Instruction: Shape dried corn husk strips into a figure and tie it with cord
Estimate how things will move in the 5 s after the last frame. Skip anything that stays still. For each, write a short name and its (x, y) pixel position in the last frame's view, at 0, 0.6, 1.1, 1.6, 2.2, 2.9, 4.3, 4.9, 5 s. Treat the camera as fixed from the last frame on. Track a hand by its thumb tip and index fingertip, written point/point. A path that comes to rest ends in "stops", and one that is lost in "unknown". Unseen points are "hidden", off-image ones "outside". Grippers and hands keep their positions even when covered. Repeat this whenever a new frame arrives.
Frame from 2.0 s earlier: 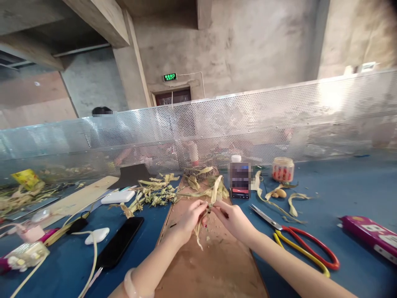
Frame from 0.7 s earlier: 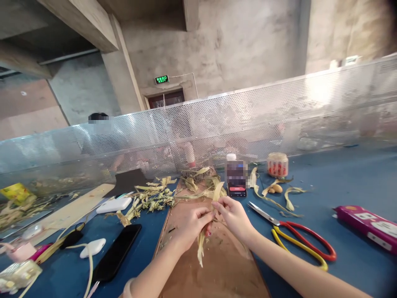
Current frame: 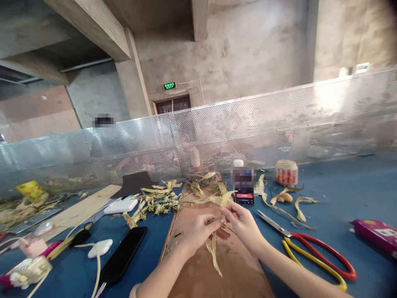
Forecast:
knotted corn husk figure: (220, 221) (219, 220) (214, 219) (216, 217) (218, 216) (218, 215) (215, 214) (215, 212) (213, 211)
left hand: (223, 218)/(227, 226) (222, 219)/(228, 224) (219, 218)/(217, 216) (209, 210)/(211, 220) (217, 227)/(216, 223) (220, 220)/(217, 208) (215, 216)/(214, 215) (222, 221)/(218, 211) (220, 218)/(216, 213)
right hand: (223, 207)/(226, 219) (222, 207)/(227, 219) (218, 216)/(216, 225) (221, 214)/(224, 222) (220, 212)/(225, 222) (220, 211)/(222, 218) (214, 224)/(210, 212) (219, 210)/(224, 220) (219, 210)/(224, 222)

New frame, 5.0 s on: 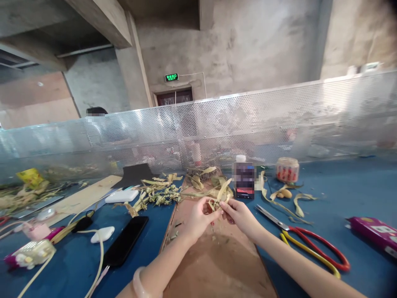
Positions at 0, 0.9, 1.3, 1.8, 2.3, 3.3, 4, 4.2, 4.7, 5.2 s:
knotted corn husk figure: (216, 204) (213, 201) (204, 197) (211, 204) (217, 210) (208, 202) (211, 210) (213, 209) (215, 210) (216, 211)
left hand: (223, 210)/(219, 205) (215, 206)/(213, 202) (208, 202)/(203, 200) (213, 214)/(214, 211) (219, 214)/(220, 211) (215, 205)/(215, 205) (221, 213)/(222, 212) (219, 215)/(219, 213) (221, 216)/(220, 214) (225, 215)/(223, 208)
right hand: (222, 202)/(226, 214) (220, 211)/(216, 212) (224, 220)/(214, 215) (227, 204)/(227, 208) (228, 201)/(230, 208) (222, 211)/(217, 202) (221, 206)/(224, 214) (222, 207)/(227, 215) (227, 209)/(234, 216) (228, 209)/(238, 215)

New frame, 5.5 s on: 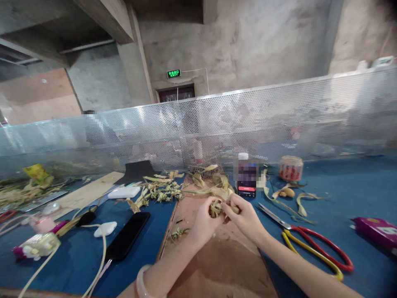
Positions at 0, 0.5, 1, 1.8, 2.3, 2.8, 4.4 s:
knotted corn husk figure: (216, 209) (218, 211) (217, 210) (216, 213) (218, 207) (216, 202) (215, 199)
left hand: (224, 213)/(224, 206) (222, 217)/(227, 205) (222, 213)/(222, 199) (216, 201)/(215, 208) (214, 197)/(214, 205) (209, 195)/(213, 200) unknown
right hand: (224, 205)/(238, 213) (225, 204)/(238, 217) (222, 205)/(230, 215) (221, 209)/(233, 220) (230, 197)/(225, 198) (229, 194)/(217, 195) (229, 195)/(221, 193)

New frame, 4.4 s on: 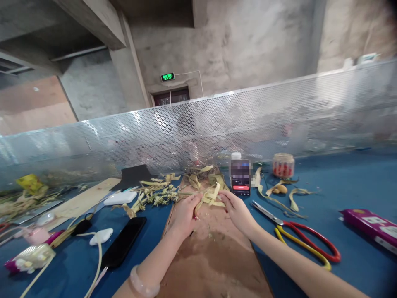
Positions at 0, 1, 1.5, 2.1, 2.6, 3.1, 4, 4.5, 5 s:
right hand: (222, 195)/(215, 194) (217, 210)/(212, 189) (216, 214)/(209, 191) (215, 209)/(211, 187) (213, 211)/(210, 189) (219, 210)/(211, 186) (219, 214)/(209, 191) (218, 203)/(212, 194) (213, 211)/(210, 203)

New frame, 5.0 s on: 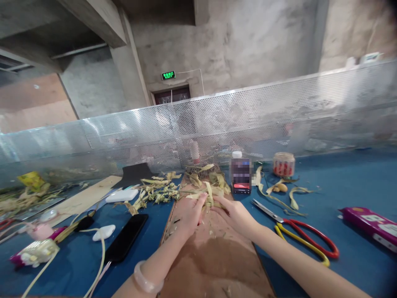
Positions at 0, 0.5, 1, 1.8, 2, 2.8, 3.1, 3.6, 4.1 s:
left hand: (204, 196)/(204, 212) (214, 202)/(213, 216) (216, 205)/(213, 216) (208, 198)/(208, 208) (215, 203)/(211, 216) (213, 204)/(213, 214) (216, 205)/(219, 216) (217, 203)/(218, 210) (215, 204)/(216, 212)
right hand: (214, 208)/(211, 201) (216, 207)/(218, 205) (220, 209)/(218, 208) (214, 209)/(207, 197) (217, 196)/(214, 203) (218, 201)/(215, 207) (217, 198)/(216, 203) (221, 194)/(224, 206) (222, 194)/(225, 203)

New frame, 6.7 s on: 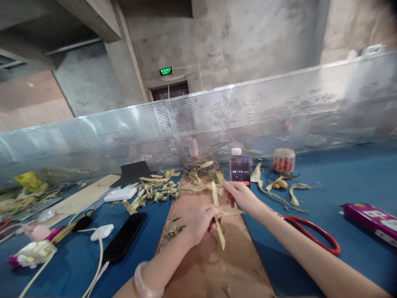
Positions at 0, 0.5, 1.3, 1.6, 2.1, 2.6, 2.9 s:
knotted corn husk figure: (217, 214) (209, 199) (205, 198) (204, 200) stops
left hand: (220, 211)/(223, 225) (212, 197)/(219, 200) (205, 192)/(210, 196) (205, 192)/(209, 198) (203, 192)/(209, 197) (205, 193)/(212, 195) (206, 196)/(211, 196)
right hand: (223, 183)/(219, 192) (211, 206)/(210, 197) (210, 209)/(210, 209) (211, 215)/(209, 218) (205, 219)/(211, 226) (205, 214)/(207, 220) (208, 220)/(210, 224)

